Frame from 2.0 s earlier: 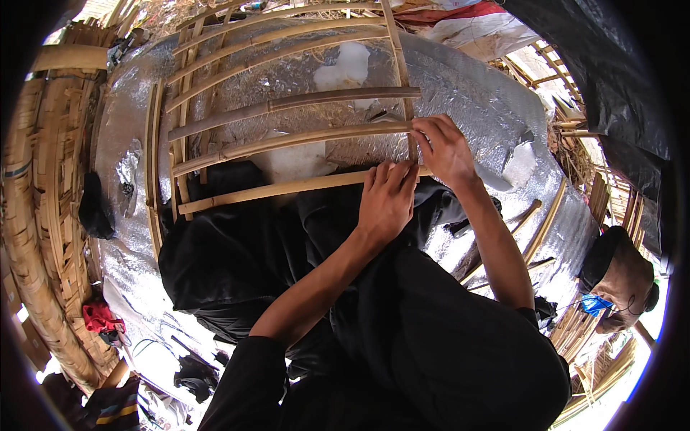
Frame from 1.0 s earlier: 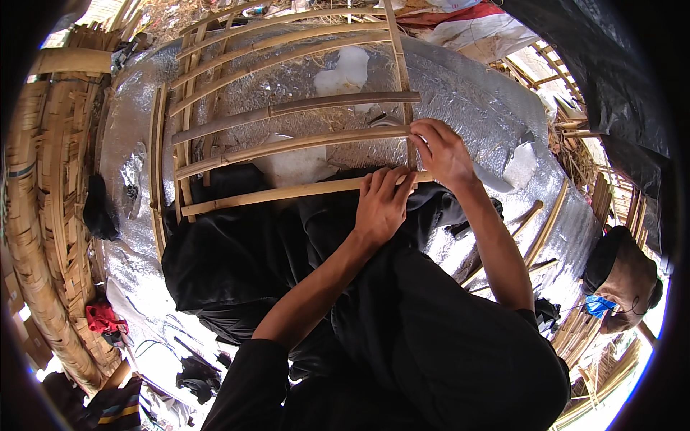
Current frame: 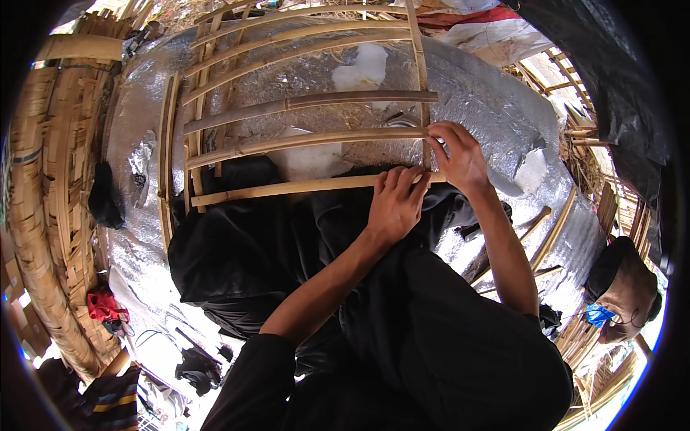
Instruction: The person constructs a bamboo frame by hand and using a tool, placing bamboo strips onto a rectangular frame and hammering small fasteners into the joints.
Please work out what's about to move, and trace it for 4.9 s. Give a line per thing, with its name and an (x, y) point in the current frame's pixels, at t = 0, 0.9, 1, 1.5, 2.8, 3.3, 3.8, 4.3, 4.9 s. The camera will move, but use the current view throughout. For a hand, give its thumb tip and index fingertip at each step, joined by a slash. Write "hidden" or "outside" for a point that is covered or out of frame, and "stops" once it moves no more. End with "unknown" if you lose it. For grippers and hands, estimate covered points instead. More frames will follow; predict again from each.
tan bamboo strip: (307, 139) (313, 138) (313, 137) (308, 138) (322, 136) stops
left hand: (420, 193)/(428, 174) (423, 193)/(427, 174) (423, 192)/(427, 174) (407, 96)/(421, 77) (429, 87)/(418, 81) (416, 81)/(415, 72) (345, 49)/(349, 41) (157, 174)/(159, 171) (350, 51)/(347, 39)
right hand: (432, 139)/(433, 130) (437, 129)/(438, 123) (436, 131)/(438, 124) (436, 133)/(439, 129) (424, 177)/(420, 176) (424, 178)/(420, 176) (421, 178)/(417, 176) (422, 177)/(417, 177) (419, 183)/(414, 181)

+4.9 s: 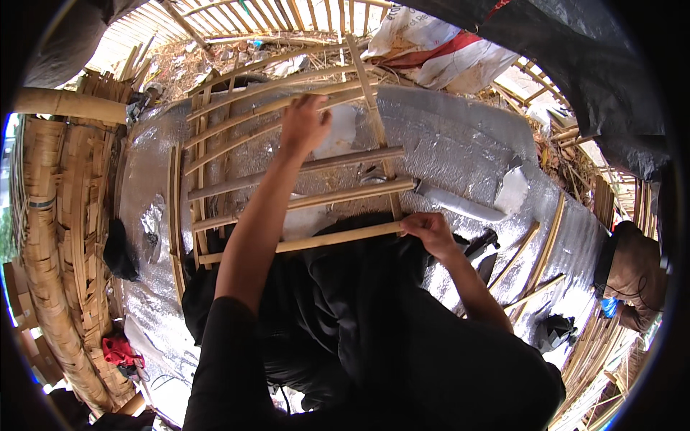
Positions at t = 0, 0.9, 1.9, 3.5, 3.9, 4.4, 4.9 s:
pale bamboo strip: (270, 126) (239, 102) (282, 135) stops
pale bamboo strip: (266, 109) (234, 92) (258, 84) (270, 102) stops
brownish bamboo strip: (264, 62) (264, 62) (264, 62) (266, 40) (264, 57) stops
left hand: (326, 114)/(322, 103) (291, 53)/(279, 57) (316, 56)/(309, 56) (292, 41)/(292, 33) (311, 70)/(305, 55) (349, 146)/(346, 120) (350, 176)/(343, 154)
right hand: (403, 226)/(399, 225) (396, 227)/(393, 225) (397, 229)/(395, 231) (390, 234)/(391, 235) (391, 235)/(391, 236) (393, 220)/(394, 219) (398, 216)/(398, 215)

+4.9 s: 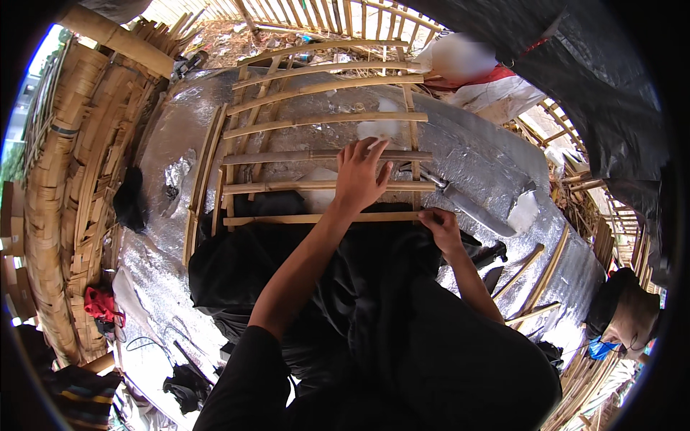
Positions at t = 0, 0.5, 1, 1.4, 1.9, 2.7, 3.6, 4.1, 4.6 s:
left hand: (388, 166)/(386, 144) (215, 192)/(212, 187) (278, 201)/(273, 194) (395, 248)/(396, 238) (409, 250)/(413, 215) (408, 250)/(412, 216) (406, 251)/(411, 218) (420, 229)/(421, 234) (424, 223)/(424, 229)
right hand: (420, 215)/(419, 215) (423, 216)/(420, 217) (433, 209)/(431, 211) (435, 205)/(430, 208) (434, 193)/(431, 197) (451, 197)/(445, 193) (431, 177)/(432, 173) (439, 189)/(443, 177) (438, 194)/(440, 184)

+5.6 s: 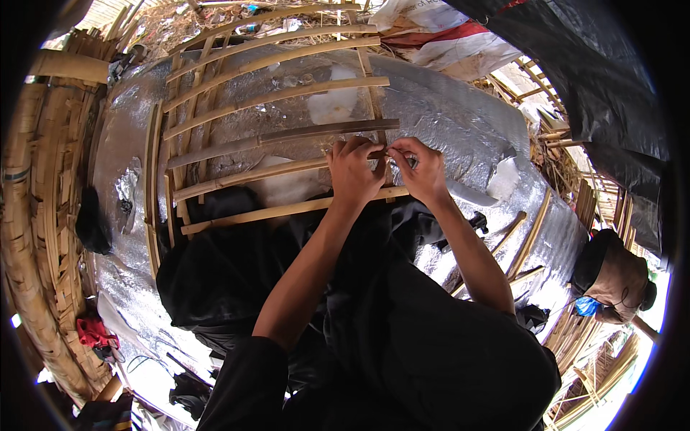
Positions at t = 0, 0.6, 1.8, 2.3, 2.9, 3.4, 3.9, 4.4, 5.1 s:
black claw hammer: (475, 223) (475, 223) (461, 241) (441, 175) (431, 164) (413, 170) (405, 173) (424, 171) (436, 169)
right hand: (393, 151)/(395, 145) (395, 152)/(395, 148) (469, 228)/(479, 228) (434, 194)/(444, 175) (417, 181)/(430, 171) (413, 185)/(426, 175) (409, 186)/(424, 177) (408, 183)/(425, 177) (412, 180)/(429, 175)

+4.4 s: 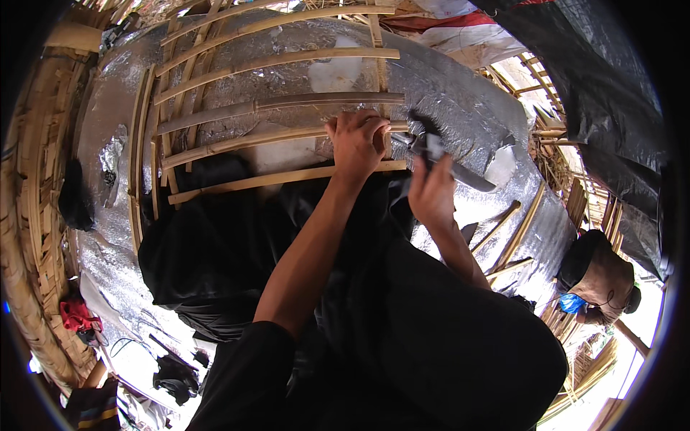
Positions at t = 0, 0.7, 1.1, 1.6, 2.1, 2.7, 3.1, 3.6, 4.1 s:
black claw hammer: (429, 145) (442, 144) (421, 148) (416, 145) (419, 146) (407, 139) (405, 139) (432, 128) (416, 136)
right hand: (408, 159)/(424, 154) (412, 156)/(429, 153) (411, 158)/(419, 152) (422, 151)/(414, 168) (411, 158)/(416, 157) (411, 145)/(414, 151) (408, 149)/(413, 155) (432, 133)/(428, 148) (415, 143)/(416, 149)

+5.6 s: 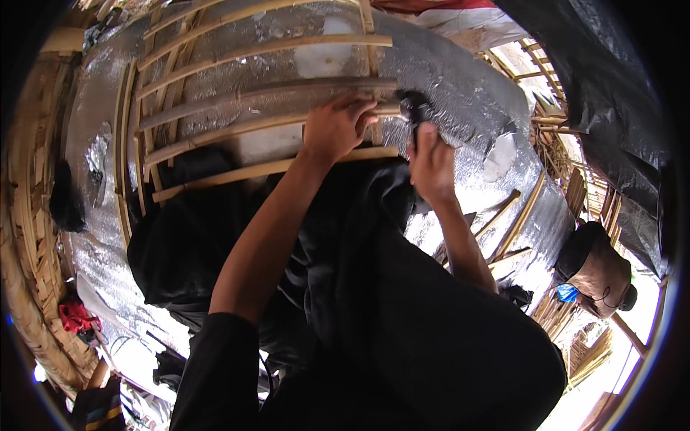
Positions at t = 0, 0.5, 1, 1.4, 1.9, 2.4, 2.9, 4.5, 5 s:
black claw hammer: (417, 116) (416, 122) (424, 126) (414, 132) (403, 136) (439, 168) (426, 193) stops
tan bamboo strip: (267, 123) (266, 123) (267, 118) (269, 124) (273, 116) (264, 123) (266, 121) (268, 138) (263, 137)
left hand: (376, 114)/(375, 102) (378, 112)/(376, 100) (376, 117)/(373, 106) (373, 121)/(371, 106) (373, 123)/(370, 104) (356, 130)/(359, 109) (136, 154)/(136, 153) (148, 154)/(144, 157) (279, 173)/(272, 151)
right hand: (419, 126)/(414, 135) (412, 127)/(416, 133) (412, 128)/(413, 130) (410, 132)/(415, 133) (398, 132)/(406, 134) (432, 170)/(442, 165) (397, 132)/(401, 126) (406, 130)/(411, 136) (392, 101)/(392, 88)

